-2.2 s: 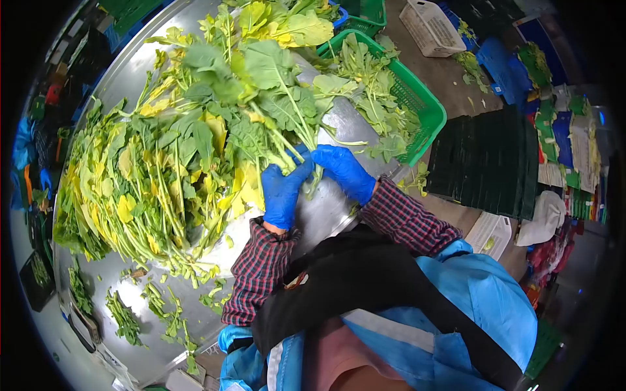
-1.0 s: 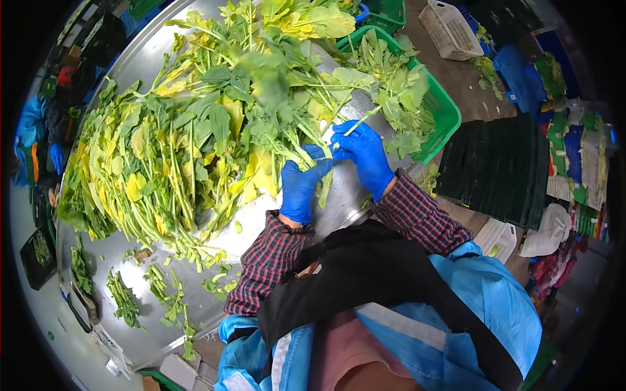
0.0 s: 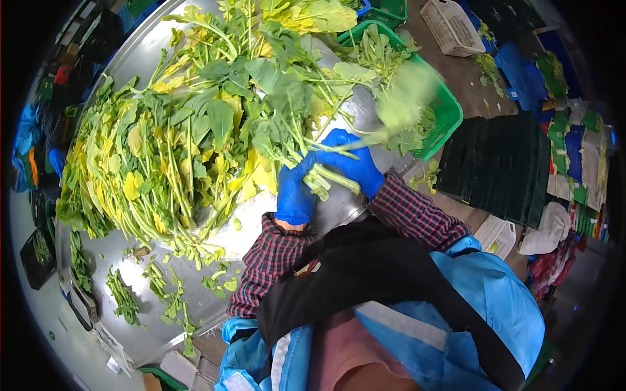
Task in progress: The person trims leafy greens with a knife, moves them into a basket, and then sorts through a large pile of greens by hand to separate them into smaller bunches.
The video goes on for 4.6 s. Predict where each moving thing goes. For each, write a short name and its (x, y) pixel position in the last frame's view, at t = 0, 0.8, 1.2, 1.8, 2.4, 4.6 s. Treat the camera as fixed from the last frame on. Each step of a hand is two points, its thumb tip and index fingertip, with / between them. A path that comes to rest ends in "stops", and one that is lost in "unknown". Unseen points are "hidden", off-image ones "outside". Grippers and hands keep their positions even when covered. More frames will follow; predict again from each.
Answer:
bunch of leafy green stalks: (286, 145) (208, 175) (277, 139) (256, 142) (240, 149) (230, 144)
left hand: (308, 157)/(310, 147) (238, 183)/(239, 167) (324, 162)/(318, 152) (291, 149)/(280, 133) (304, 157)/(294, 152) (257, 146)/(257, 143)
right hand: (322, 151)/(323, 151) (308, 155)/(311, 163) (328, 172)/(326, 163) (369, 118)/(358, 116) (351, 107)/(340, 108) (359, 264)/(349, 262)

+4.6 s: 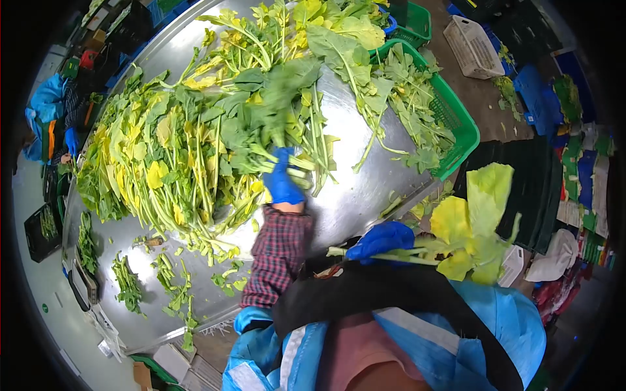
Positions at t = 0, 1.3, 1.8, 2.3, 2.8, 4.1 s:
bunch of leafy green stalks: (259, 147) (281, 138) (294, 139) (272, 137) (290, 151) (281, 141)
left hand: (286, 151)/(286, 148) (321, 161)/(312, 146) (330, 170)/(314, 151) (307, 164)/(306, 150) (300, 170)/(314, 163) (319, 165)/(318, 160)
right hand: (375, 269)/(365, 267) (374, 131)/(366, 129) (337, 130)/(343, 126) (357, 177)/(350, 168) (331, 151)/(332, 149) (357, 157)/(355, 149)

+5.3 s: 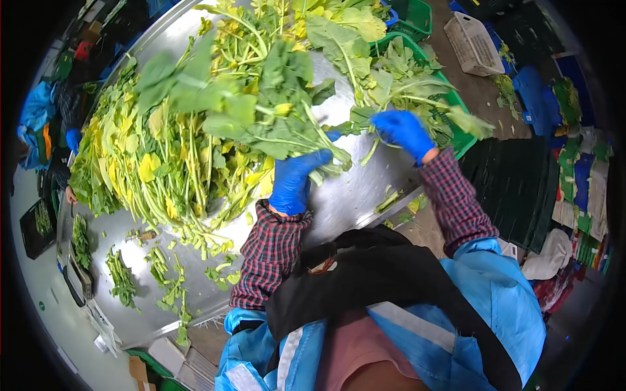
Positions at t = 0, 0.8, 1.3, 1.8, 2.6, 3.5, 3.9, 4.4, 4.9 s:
bunch of leafy green stalks: (279, 137) (284, 129) (280, 128) (277, 133) (241, 168) (245, 222) (243, 217) (248, 200) (226, 217)
left hand: (324, 149)/(321, 130) (330, 158)/(321, 149) (317, 151)/(308, 139) (303, 150)/(298, 137) (270, 197)/(251, 190) (228, 223)/(220, 222) (229, 219)/(225, 219) (226, 212)/(238, 196) (253, 221)/(239, 201)
right hand: (375, 123)/(374, 122) (333, 164)/(336, 158) (333, 162)/(340, 148) (362, 141)/(358, 118) (294, 207)/(269, 189) (255, 286)/(235, 231) (233, 293)/(226, 288) (304, 195)/(288, 158) (291, 247)/(267, 251)

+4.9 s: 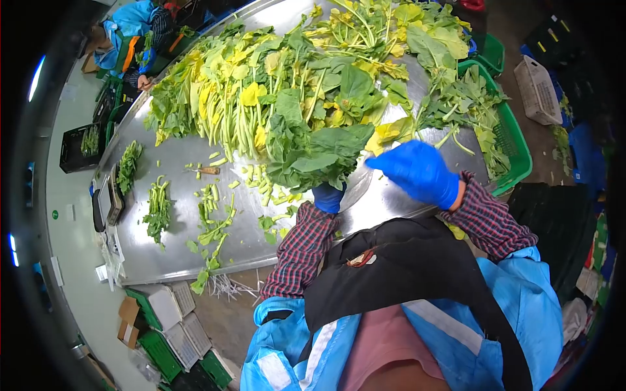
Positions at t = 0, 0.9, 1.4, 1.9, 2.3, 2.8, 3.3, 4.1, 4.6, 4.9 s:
bunch of leafy green stalks: (315, 156) (250, 224) (154, 259) (146, 238) (157, 218) (163, 218) (161, 224) (158, 227) (147, 235) (157, 244)
wooden-handled knife: (203, 170) (203, 170) (203, 170) (202, 170) (190, 203) (210, 204) (183, 192) (220, 199) (223, 171) (223, 171)
left hand: (341, 166)/(331, 147) (284, 231)/(281, 216) (175, 244)/(180, 236) (172, 231)/(173, 225) (186, 213)/(183, 211) (194, 216)/(191, 213) (191, 225)/(192, 215) (187, 226)/(190, 218) (165, 214)/(174, 206) (180, 225)/(183, 217)
right hand: (390, 171)/(372, 163) (278, 213)/(278, 194) (191, 234)/(194, 225) (199, 179)/(202, 170) (182, 207)/(179, 202) (204, 208)/(198, 204) (169, 214)/(172, 210) (211, 203)/(203, 201) (191, 199)/(174, 184) (186, 214)/(174, 217)

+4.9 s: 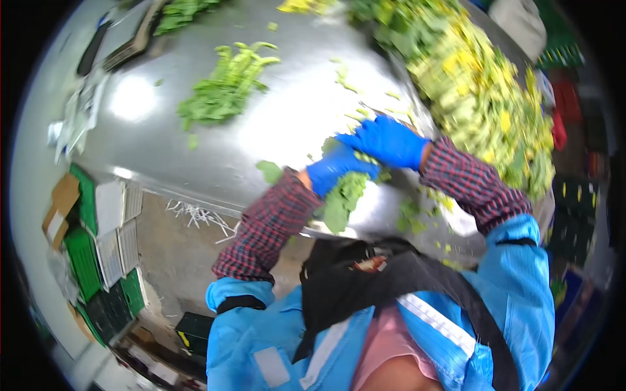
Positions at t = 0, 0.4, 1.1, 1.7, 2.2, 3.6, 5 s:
bunch of leafy green stalks: (344, 181) (255, 107) (230, 89) (221, 98) (239, 98) (207, 79) (207, 79)
large bundle of yellowing greens: (504, 137) (504, 137) (504, 137) (504, 137) (504, 137) (504, 137) (530, 147)
left hand: (375, 165)/(376, 154) (229, 170)/(213, 160) (234, 184)/(228, 173) (234, 184)/(228, 173) (233, 183)/(227, 172) (243, 184)/(240, 175) (508, 196)/(519, 169)
right hand: (366, 148)/(341, 136) (281, 85)/(269, 74) (252, 69)/(228, 60) (237, 87)/(221, 83) (232, 78)/(224, 75) (334, 117)/(320, 83) (517, 178)/(503, 167)

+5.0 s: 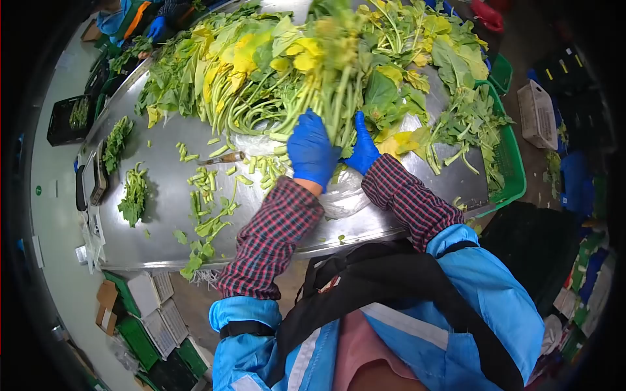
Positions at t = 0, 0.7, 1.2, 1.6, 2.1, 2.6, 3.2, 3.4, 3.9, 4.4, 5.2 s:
large bundle of yellowing greens: (328, 68) (384, 108) (406, 116) (417, 124) (424, 117) (419, 113) stops
curved leafy green stalk: hidden hidden hidden hidden hidden hidden (488, 125) (488, 125) (493, 143) (465, 143) (396, 115)
left hand: (338, 147)/(309, 111) (415, 210)/(424, 190) (378, 152)/(349, 127) (385, 157)/(362, 131) (438, 176)/(431, 132) (422, 195)/(431, 188) (383, 185)/(373, 174) (375, 184)/(370, 173) (449, 187)/(449, 176) (445, 168)/(448, 159) (427, 172)/(420, 151)
right hand: (359, 112)/(330, 117) (395, 149)/(450, 107) (445, 140)/(439, 129) (467, 152)/(462, 149) (486, 150)/(500, 143) (460, 137)/(473, 114) (447, 163)/(448, 150) (462, 161)/(471, 152) (481, 171)/(484, 172) (466, 165)/(466, 158) (457, 161)/(459, 153)

